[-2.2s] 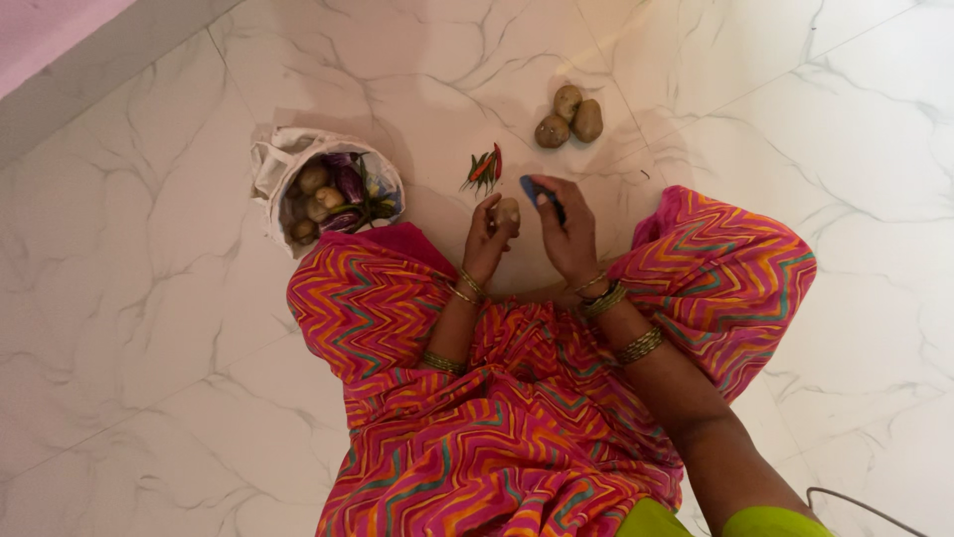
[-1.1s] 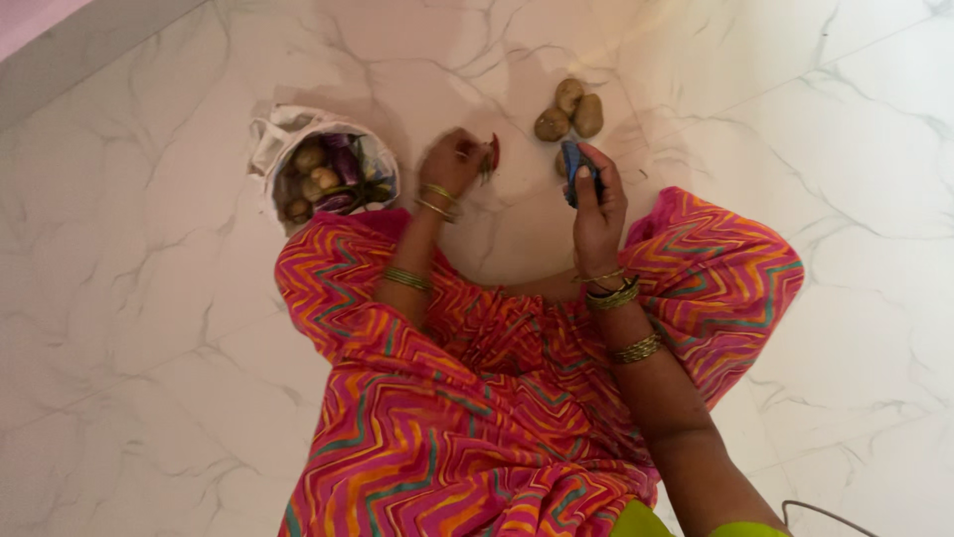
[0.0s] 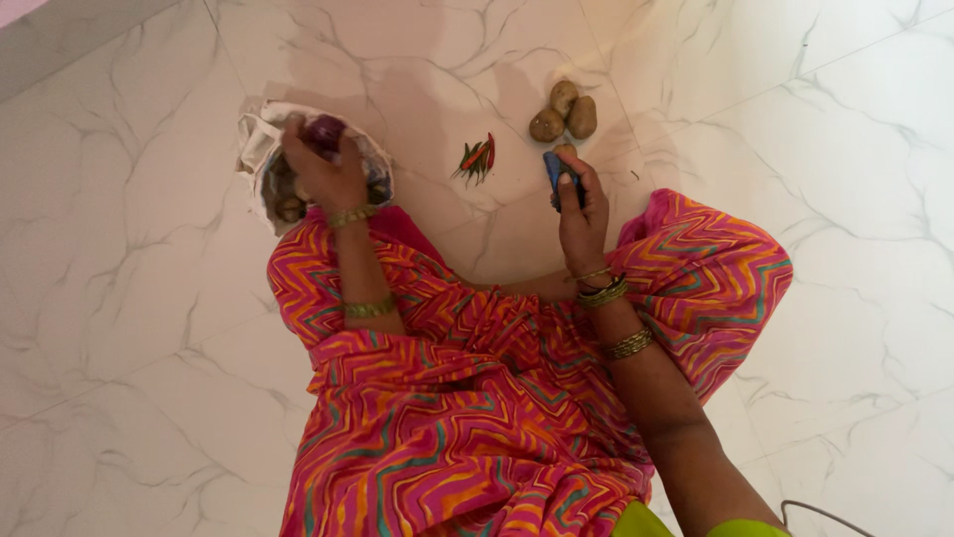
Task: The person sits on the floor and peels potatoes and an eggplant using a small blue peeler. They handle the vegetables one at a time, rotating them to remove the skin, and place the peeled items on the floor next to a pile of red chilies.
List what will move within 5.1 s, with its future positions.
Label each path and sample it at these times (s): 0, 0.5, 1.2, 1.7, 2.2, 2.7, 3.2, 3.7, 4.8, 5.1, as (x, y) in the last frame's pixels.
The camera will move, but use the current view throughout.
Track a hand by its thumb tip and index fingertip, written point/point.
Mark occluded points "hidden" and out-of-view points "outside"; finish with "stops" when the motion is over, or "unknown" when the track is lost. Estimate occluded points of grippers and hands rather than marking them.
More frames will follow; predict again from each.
purple striped eggplant: (324, 134) (487, 198) (503, 209) (500, 206) (506, 210) (500, 203) (505, 214) (505, 205) (504, 215) (498, 204)
small blue peeler: (560, 178) (487, 220) (505, 210) (507, 198) (519, 195) (496, 211) (527, 200) (497, 216) (528, 199) (498, 210)
left hand: (343, 132)/(293, 117) (469, 185)/(492, 176) (489, 198)/(513, 190) (484, 190)/(508, 184) (491, 195)/(508, 216) (480, 192)/(501, 203) (494, 196)/(519, 189) (487, 192)/(516, 183) (492, 192)/(518, 188) (487, 188)/(507, 183)
right hand: (564, 179)/(559, 157) (496, 240)/(483, 228) (519, 230)/(509, 212) (517, 226)/(508, 201) (532, 209)/(523, 190) (508, 233)/(490, 213) (533, 206)/(526, 184) (508, 237)/(491, 218) (532, 205)/(532, 184) (506, 233)/(499, 217)

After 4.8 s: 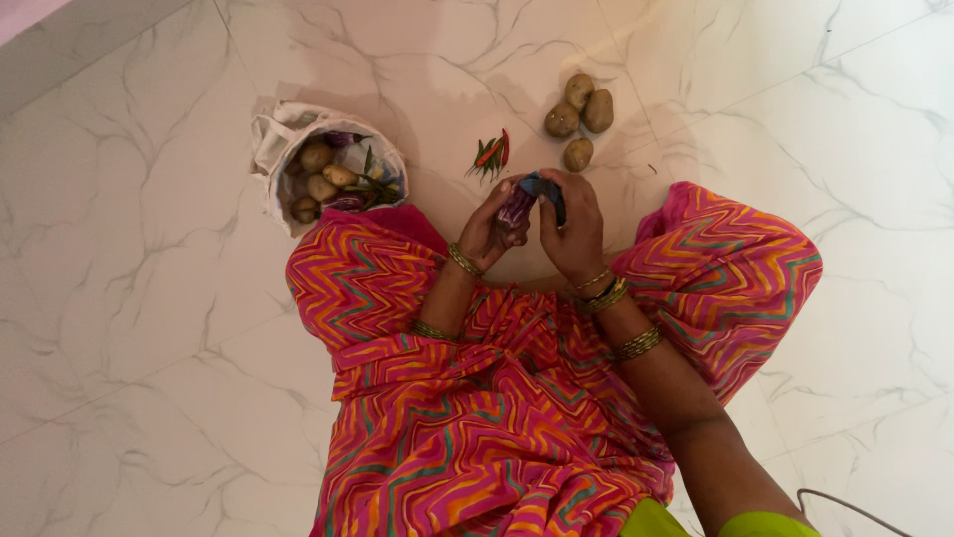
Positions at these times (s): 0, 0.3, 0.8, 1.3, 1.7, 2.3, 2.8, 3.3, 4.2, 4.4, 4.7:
small blue peeler: (541, 189) (510, 201) (536, 188) (529, 189) (512, 197) (537, 189) (533, 192) (515, 197) (540, 192) (518, 195) (529, 191)
left hand: (504, 183)/(530, 178) (498, 179)/(519, 174) (495, 184)/(527, 177) (503, 182)/(530, 193) (497, 184)/(530, 183) (499, 185)/(524, 209) (501, 185)/(523, 211) (501, 182)/(520, 199) (503, 188)/(529, 198) (491, 186)/(514, 197) (496, 186)/(520, 198)
right hand: (545, 195)/(544, 173) (518, 224)/(512, 208) (543, 200)/(537, 183) (539, 206)/(535, 188) (519, 222)/(512, 204) (541, 202)/(537, 184) (543, 205)/(536, 186) (526, 219)/(516, 202) (546, 199)/(540, 184) (532, 218)/(523, 200) (544, 207)/(535, 191)

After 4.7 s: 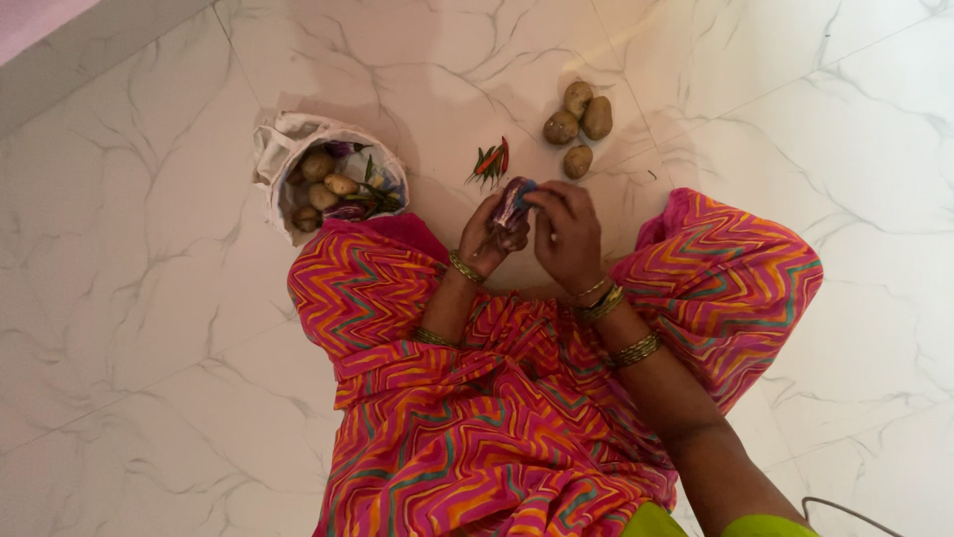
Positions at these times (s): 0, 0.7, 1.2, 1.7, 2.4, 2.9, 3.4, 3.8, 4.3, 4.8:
small blue peeler: (528, 195) (540, 187) (524, 196) (511, 202) (519, 204) (538, 188) (524, 196) (508, 206) (533, 186) (534, 198)
left hand: (495, 191)/(519, 202) (499, 190)/(523, 204) (500, 189)/(520, 207) (499, 189)/(525, 199) (491, 188)/(512, 171) (508, 193)/(528, 188) (500, 184)/(527, 179) (479, 178)/(522, 174) (490, 181)/(533, 176) (516, 193)/(532, 178)
right hand: (543, 210)/(533, 195) (549, 199)/(544, 187) (538, 211)/(530, 196) (526, 226)/(515, 210) (532, 217)/(524, 201) (549, 203)/(542, 183) (538, 213)/(530, 194) (520, 233)/(507, 218) (545, 206)/(535, 188) (543, 202)/(535, 188)

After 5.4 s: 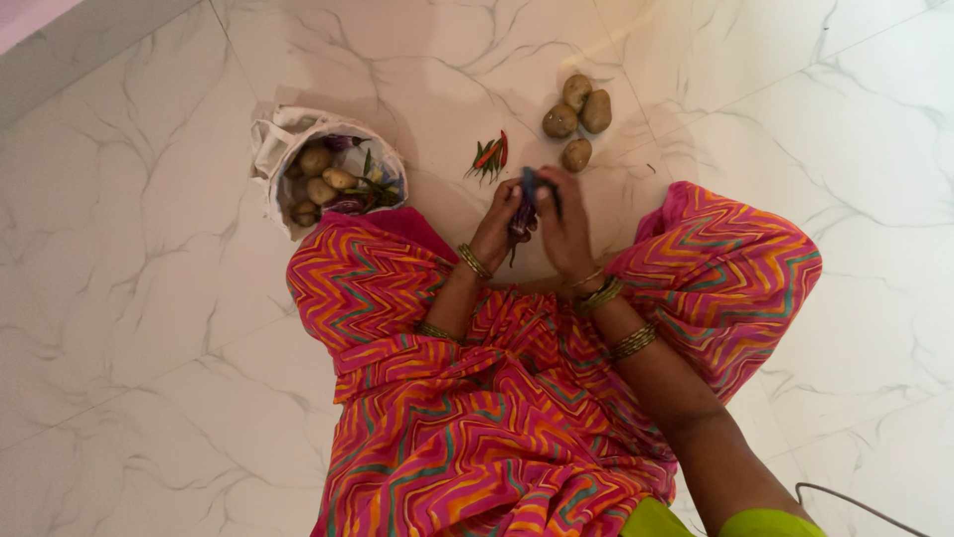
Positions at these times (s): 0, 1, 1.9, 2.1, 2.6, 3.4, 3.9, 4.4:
purple striped eggplant: (520, 218) (506, 216) (517, 215) (506, 207) (509, 211) (519, 196) (515, 196) (512, 186)
small blue peeler: (537, 186) (511, 193) (529, 193) (526, 189) (527, 191) (533, 183) (525, 176) (509, 190)
left hand: (513, 188)/(528, 181) (488, 181)/(511, 187) (501, 183)/(522, 193) (486, 180)/(509, 185) (490, 182)/(516, 197) (502, 186)/(523, 168) (495, 181)/(522, 184) (491, 180)/(515, 185)
right hand: (542, 190)/(541, 172) (523, 215)/(513, 194) (540, 200)/(529, 182) (529, 196)/(525, 177) (530, 195)/(523, 179) (538, 195)/(532, 174) (539, 195)/(532, 175) (520, 214)/(509, 198)

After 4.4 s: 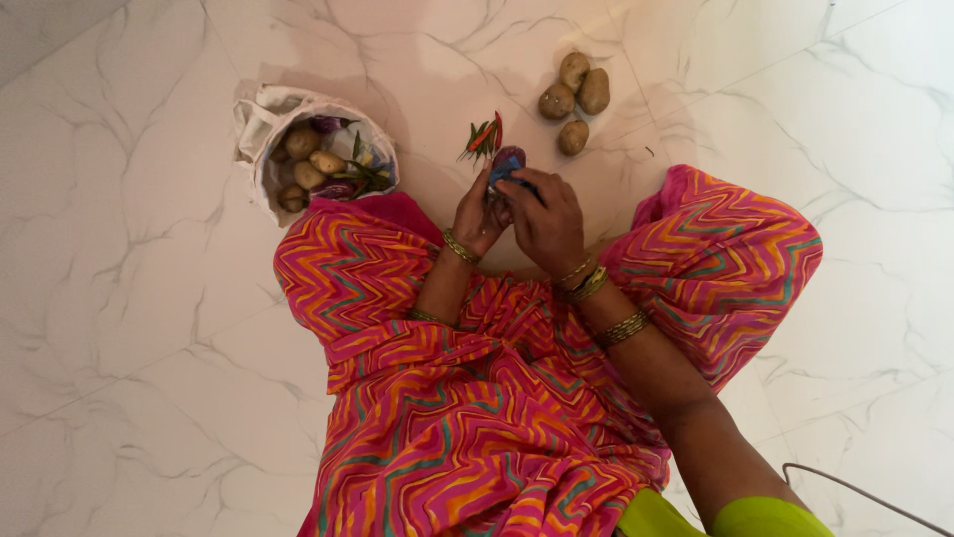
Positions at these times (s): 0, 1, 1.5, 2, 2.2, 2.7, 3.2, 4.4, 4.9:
purple striped eggplant: (507, 170) (499, 177) (507, 179) (498, 188) (504, 178) (511, 189) (516, 192) (503, 188) (514, 189)
small blue peeler: (504, 175) (518, 165) (521, 164) (515, 165) (505, 178) (531, 167) (528, 162) (520, 167) (533, 163)
left hand: (485, 164)/(510, 169) (483, 161)/(513, 173) (492, 159)/(519, 178) (486, 163)/(505, 190) (483, 166)/(496, 190) (501, 168)/(521, 181) (501, 167)/(529, 171) (494, 164)/(517, 162) (497, 168)/(526, 169)
right hand: (515, 199)/(505, 182) (525, 191)/(519, 170) (532, 187)/(526, 171) (521, 195)/(514, 175) (514, 212)/(501, 191) (538, 182)/(532, 162) (542, 186)/(532, 167) (535, 194)/(524, 177) (545, 180)/(535, 163)

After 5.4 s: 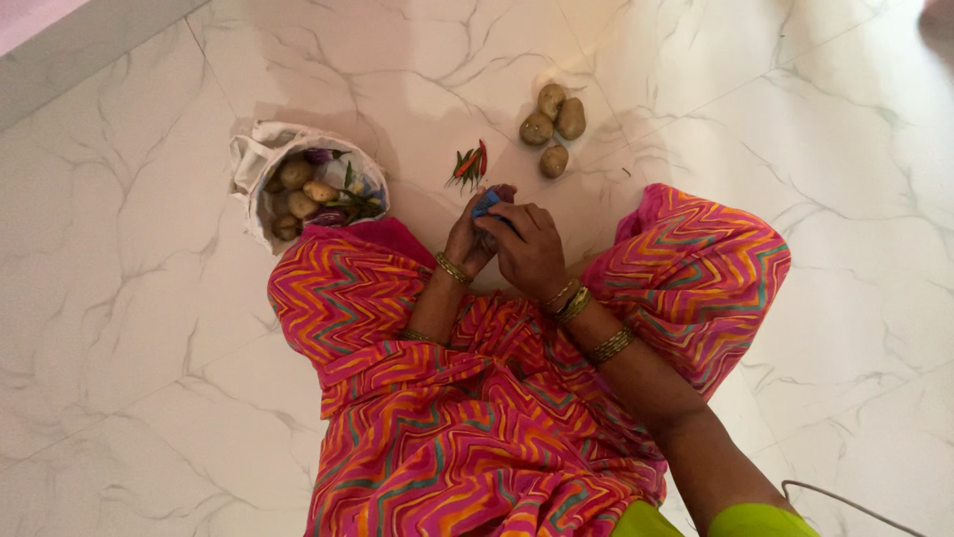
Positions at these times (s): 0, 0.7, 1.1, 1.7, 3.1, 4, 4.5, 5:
small blue peeler: (486, 204) (493, 195) (517, 182) (506, 187) (508, 187) (516, 185) (492, 206) (503, 197)
left hand: (478, 190)/(510, 193) (472, 186)/(499, 179) (485, 186)/(512, 173) (484, 190)/(510, 183) (480, 191)/(492, 169) (483, 189)/(506, 189) (475, 185)/(497, 194) (475, 185)/(503, 200)
right hand: (498, 235)/(483, 219) (503, 226)/(491, 207) (532, 200)/(522, 182) (521, 217)/(509, 197) (517, 209)/(511, 189) (522, 205)/(516, 188) (502, 231)/(492, 216) (510, 221)/(498, 205)

